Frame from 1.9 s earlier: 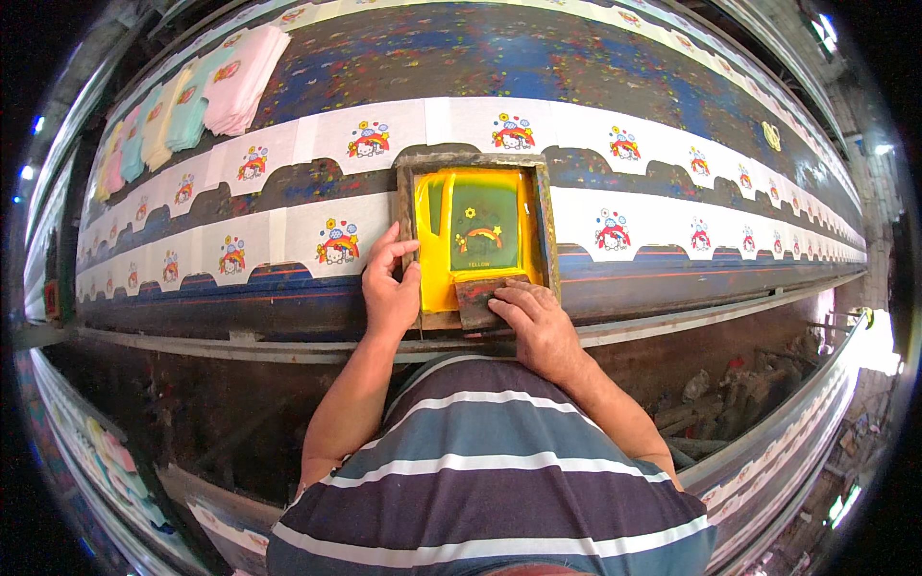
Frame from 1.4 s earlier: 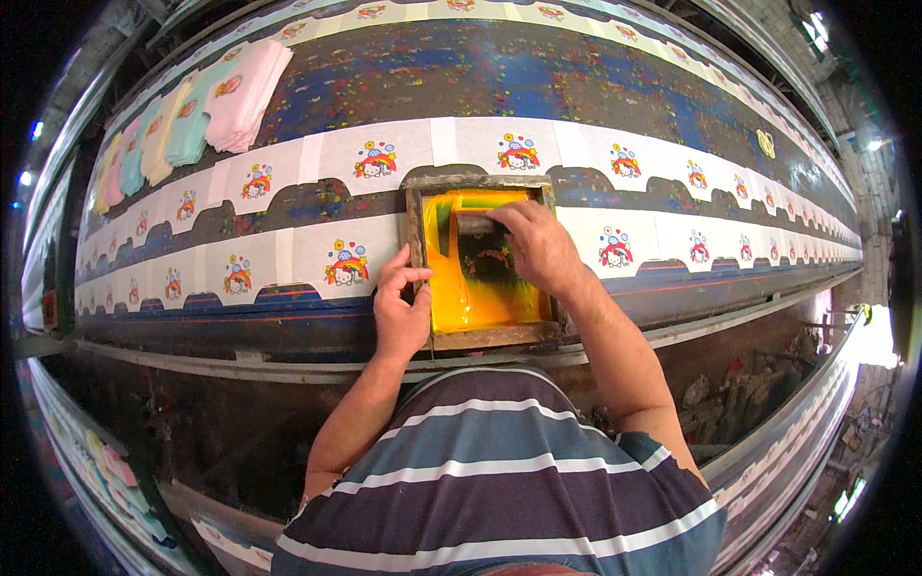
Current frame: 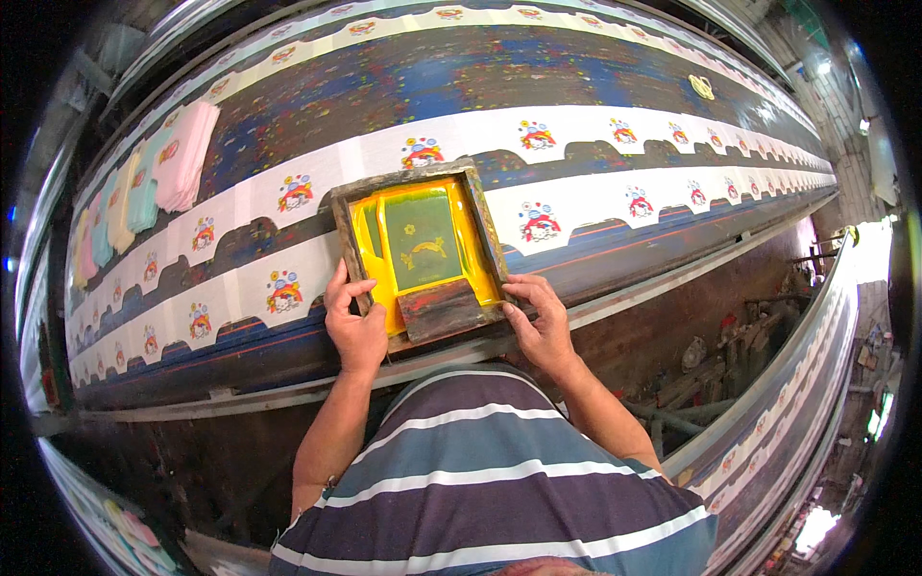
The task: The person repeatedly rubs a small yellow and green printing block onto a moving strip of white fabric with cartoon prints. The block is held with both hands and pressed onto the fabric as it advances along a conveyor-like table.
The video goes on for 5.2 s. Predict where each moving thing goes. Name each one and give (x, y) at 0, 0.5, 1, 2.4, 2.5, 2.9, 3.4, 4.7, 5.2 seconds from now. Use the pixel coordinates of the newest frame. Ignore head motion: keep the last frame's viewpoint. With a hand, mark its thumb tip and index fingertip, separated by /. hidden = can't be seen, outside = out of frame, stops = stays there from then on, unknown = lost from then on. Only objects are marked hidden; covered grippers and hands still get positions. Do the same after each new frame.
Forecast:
wooden screen-printing frame with yellow ink: (421, 253) (525, 229) (516, 232) (529, 234) (529, 235) (531, 234) (548, 220) (612, 210) (622, 212)
dark wooden squeegee: (439, 310) (439, 310) (439, 310) (529, 197) (533, 216) (550, 279) (568, 274) (642, 248) (646, 228)
left hand: (376, 302)/(373, 286) (469, 272)/(470, 255) (471, 278)/(469, 259) (485, 278)/(489, 266) (486, 278)/(490, 266) (487, 276)/(491, 265) (496, 266)/(500, 252) (583, 248)/(585, 234) (592, 250)/(597, 240)
right hand: (507, 309)/(508, 287) (593, 284)/(597, 265) (578, 306)/(575, 285) (547, 208)/(527, 191) (554, 225)/(533, 209) (571, 291)/(551, 272) (615, 272)/(617, 250) (659, 257)/(649, 242) (659, 238)/(648, 220)

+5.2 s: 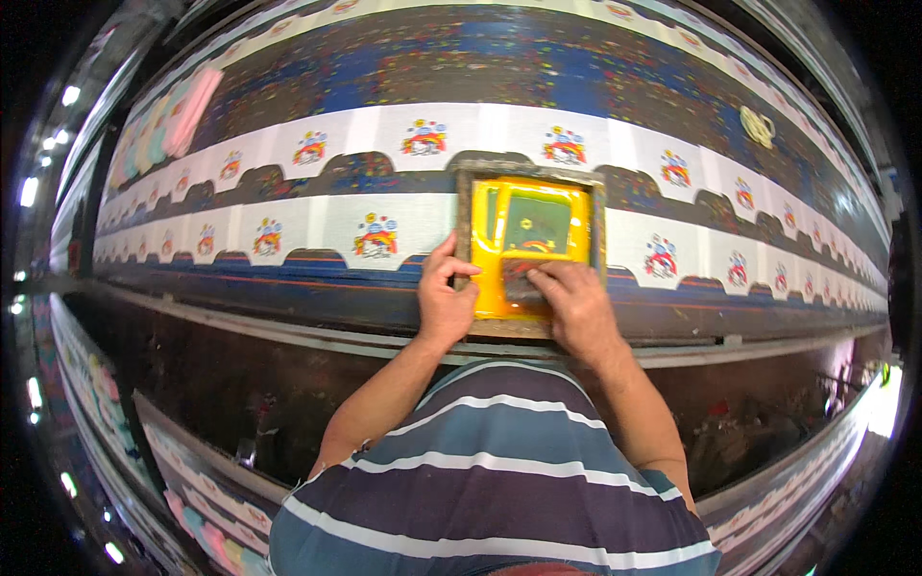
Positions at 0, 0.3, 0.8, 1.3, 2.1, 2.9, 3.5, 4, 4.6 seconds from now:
wooden screen-printing frame with yellow ink: (530, 251) (531, 254) (532, 249) (527, 249) (646, 259) (638, 259) (642, 265) (644, 263) (655, 260)
dark wooden squeegee: (533, 281) (542, 199) (535, 283) (526, 291) (526, 291) (652, 313) (655, 232) (651, 279) (646, 298)
left hand: (469, 283)/(473, 273) (474, 283)/(478, 279) (476, 283)/(481, 278) (466, 278)/(470, 269) (587, 283)/(593, 270) (586, 291)/(592, 281) (592, 295)/(599, 290) (598, 290)/(603, 279) (768, 453)/(770, 442)
right hand: (553, 300)/(535, 272) (565, 218)/(543, 193) (557, 305)/(533, 275) (563, 334)/(571, 306) (686, 331)/(697, 311) (668, 329)/(660, 308) (673, 244)/(662, 223) (668, 296)/(657, 274) (647, 344)/(647, 314)

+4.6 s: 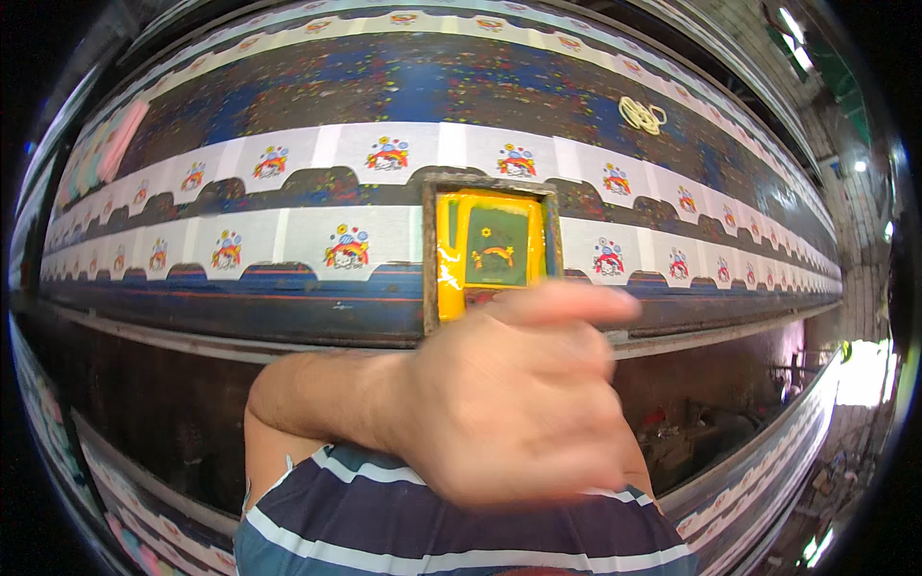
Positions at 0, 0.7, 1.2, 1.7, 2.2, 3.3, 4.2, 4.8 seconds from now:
wooden screen-printing frame with yellow ink: (491, 253) (491, 253) (492, 260) (531, 254) (605, 263) stops
dark wooden squeegee: (487, 297) (489, 307) (489, 310) (527, 307) (527, 307) (604, 308) (602, 242) (601, 307)
left hand: (583, 463)/(578, 447) (419, 274)/(419, 257) (428, 285)/(425, 251) (465, 282)/(469, 267) (539, 285)/(545, 268) (538, 286)/(545, 272) (543, 292)/(550, 285) (544, 285)/(550, 274)
right hand: (485, 344)/(485, 312) (486, 339)/(486, 305) (495, 340)/(498, 308) (576, 329)/(584, 305) (641, 327)/(646, 306) (624, 317)/(613, 300) (616, 252)/(604, 236) (620, 329)/(622, 308)

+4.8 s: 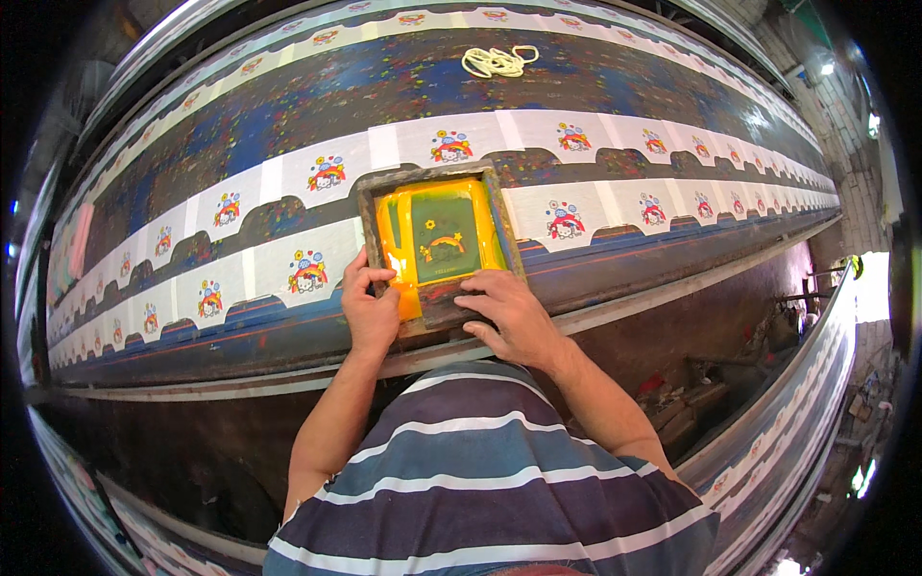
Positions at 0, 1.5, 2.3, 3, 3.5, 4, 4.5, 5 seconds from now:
wooden screen-printing frame with yellow ink: (439, 248) (545, 228) (553, 231) (552, 234) (547, 229) (624, 217) (643, 216) (629, 218)
dark wooden squeegee: (451, 300) (535, 274) (543, 243) (538, 246) (522, 285) (581, 273) (581, 273) (585, 265)
left hand: (392, 287)/(390, 276) (500, 263)/(499, 249) (507, 256)/(505, 238) (506, 258)/(504, 241) (502, 265)/(502, 240) (580, 249)/(585, 234) (598, 249)/(600, 232) (597, 248)/(600, 233)
right hand: (477, 322)/(463, 298) (585, 277)/(570, 259) (583, 247)/(566, 230) (580, 246)/(561, 228) (595, 293)/(591, 269) (670, 262)/(674, 240) (688, 262)/(693, 242) (672, 262)/(664, 246)

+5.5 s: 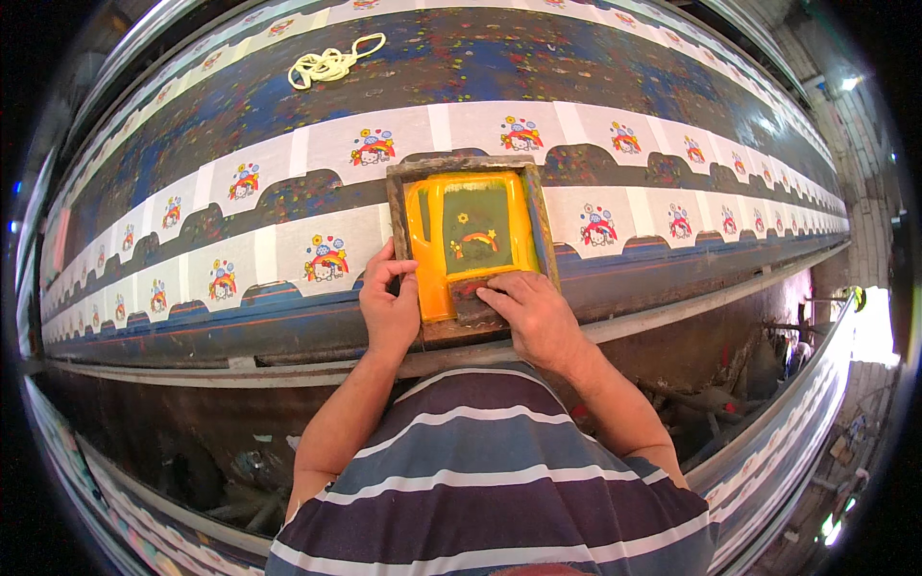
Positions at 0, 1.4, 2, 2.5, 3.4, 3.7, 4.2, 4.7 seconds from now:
wooden screen-printing frame with yellow ink: (471, 248) (468, 244) (547, 231) (592, 229) (574, 235) (580, 232) stops
dark wooden squeegee: (483, 297) (465, 295) (504, 272) (504, 272) (544, 290) (550, 222) (563, 217) (574, 287)
left hand: (411, 273)/(411, 266) (413, 281)/(413, 262) (482, 264)/(488, 246) (524, 266)/(525, 240) (525, 272)/(529, 255) (531, 270)/(536, 256) stops
right hand: (508, 314)/(486, 291) (496, 338)/(488, 308) (606, 299)/(612, 276) (650, 289)/(656, 267) (626, 299)/(612, 281) (614, 238)/(600, 216) (615, 228)/(598, 208) (618, 310)/(610, 287)

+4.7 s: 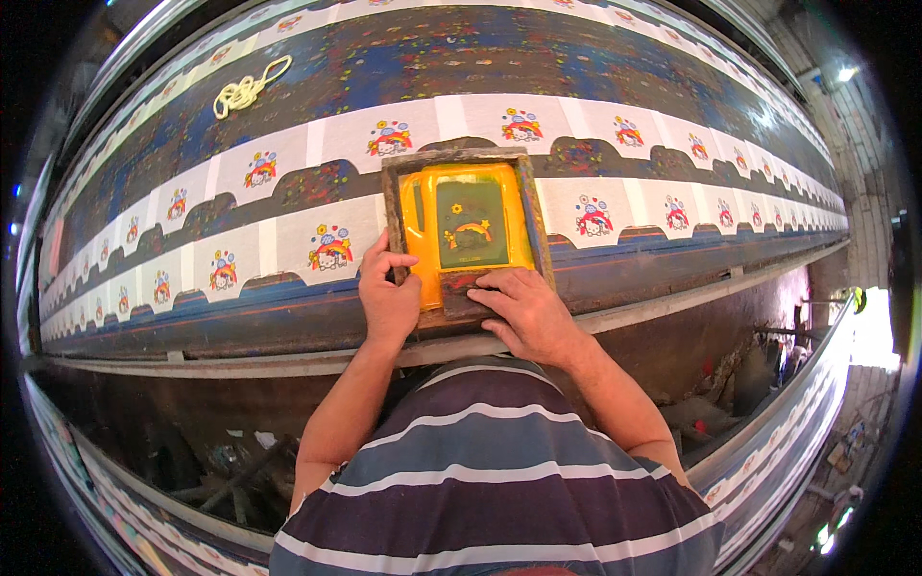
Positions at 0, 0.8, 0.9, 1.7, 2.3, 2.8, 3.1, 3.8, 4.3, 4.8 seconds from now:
wooden screen-printing frame with yellow ink: (467, 239) (580, 221) (583, 221) (568, 225) (576, 229) (581, 229) (578, 228) (600, 221) (665, 216) (644, 216)
dark wooden squeegee: (474, 294) (590, 272) (590, 272) (593, 253) (588, 237) (582, 195) (589, 261) (682, 260) stops
left hand: (410, 275)/(411, 262) (517, 255)/(522, 238) (519, 256)/(524, 238) (520, 257)/(522, 243) (522, 251)/(521, 231) (528, 255)/(528, 231) (528, 255)/(527, 233) (543, 258)/(549, 237) (616, 247)/(623, 228) (612, 253)/(616, 231)
right hand: (495, 322)/(478, 296) (634, 286)/(640, 262) (636, 286)/(643, 262) (620, 266)/(607, 243) (610, 255)/(598, 230) (604, 205)/(589, 184) (612, 276)/(596, 253) (654, 279)/(660, 258) (704, 271)/(708, 252) (698, 285)/(705, 266)

